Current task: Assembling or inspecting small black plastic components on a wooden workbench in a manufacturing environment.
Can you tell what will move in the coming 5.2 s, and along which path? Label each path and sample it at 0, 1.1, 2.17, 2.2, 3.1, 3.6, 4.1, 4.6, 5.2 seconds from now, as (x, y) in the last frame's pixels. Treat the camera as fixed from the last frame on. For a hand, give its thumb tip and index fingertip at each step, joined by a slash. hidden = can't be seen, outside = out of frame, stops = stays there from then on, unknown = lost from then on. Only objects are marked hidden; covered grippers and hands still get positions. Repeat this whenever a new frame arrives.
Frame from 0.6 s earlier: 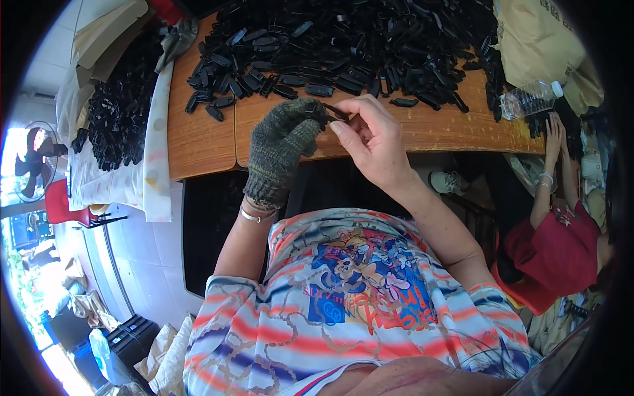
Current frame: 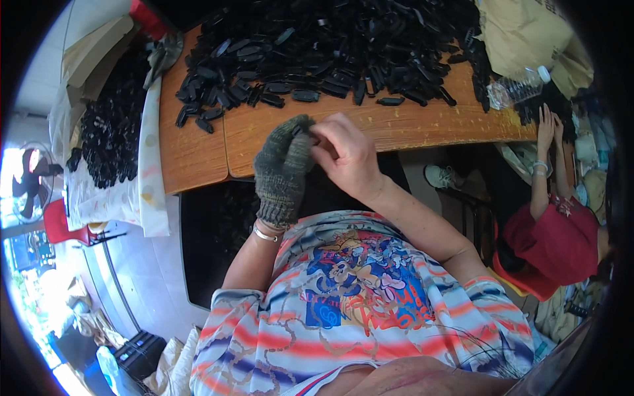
black plastic clip frame: (390, 101) (385, 105) (330, 111) (330, 111) (325, 129) hidden hidden hidden hidden
black plastic oval cover: (272, 100) (273, 102) (310, 108) (311, 109) (314, 123) hidden hidden hidden hidden
left hand: (308, 137)/(305, 119) (269, 109)/(270, 94) (303, 121)/(303, 107) (306, 122)/(306, 109) (315, 133)/(314, 115) (314, 139)/(317, 145) (216, 194)/(212, 188) (304, 103)/(302, 92) (307, 105)/(303, 96)
right hand: (311, 150)/(315, 131) (390, 108)/(389, 101) (331, 125)/(331, 110) (328, 125)/(329, 108) (321, 139)/(323, 123) (300, 162)/(304, 127) (348, 115)/(350, 104) (363, 89)/(367, 80) (353, 110)/(358, 99)

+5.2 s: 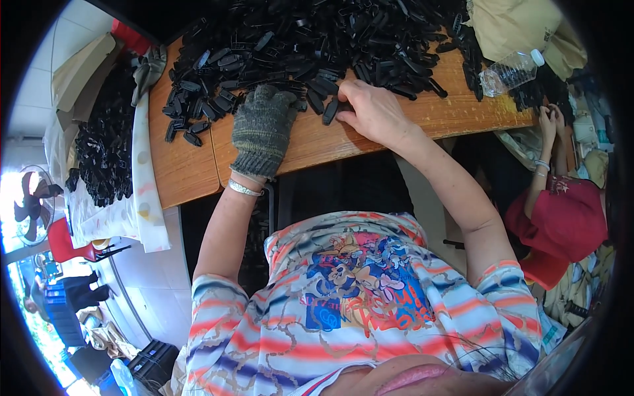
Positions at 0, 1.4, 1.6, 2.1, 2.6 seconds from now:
black plastic oval cover: (296, 104) (308, 119) (307, 121) (306, 134) (310, 133)
black plastic clip frame: (345, 106) (324, 118) (322, 121) (320, 138) (322, 141)
left hand: (293, 108)/(288, 100) (311, 128)/(310, 115) (308, 131)/(306, 113) (312, 144)/(304, 119) (314, 140)/(309, 121)
right hand: (342, 110)/(346, 98) (320, 129)/(321, 112) (319, 132)/(321, 118) (321, 144)/(318, 131) (316, 147)/(321, 128)

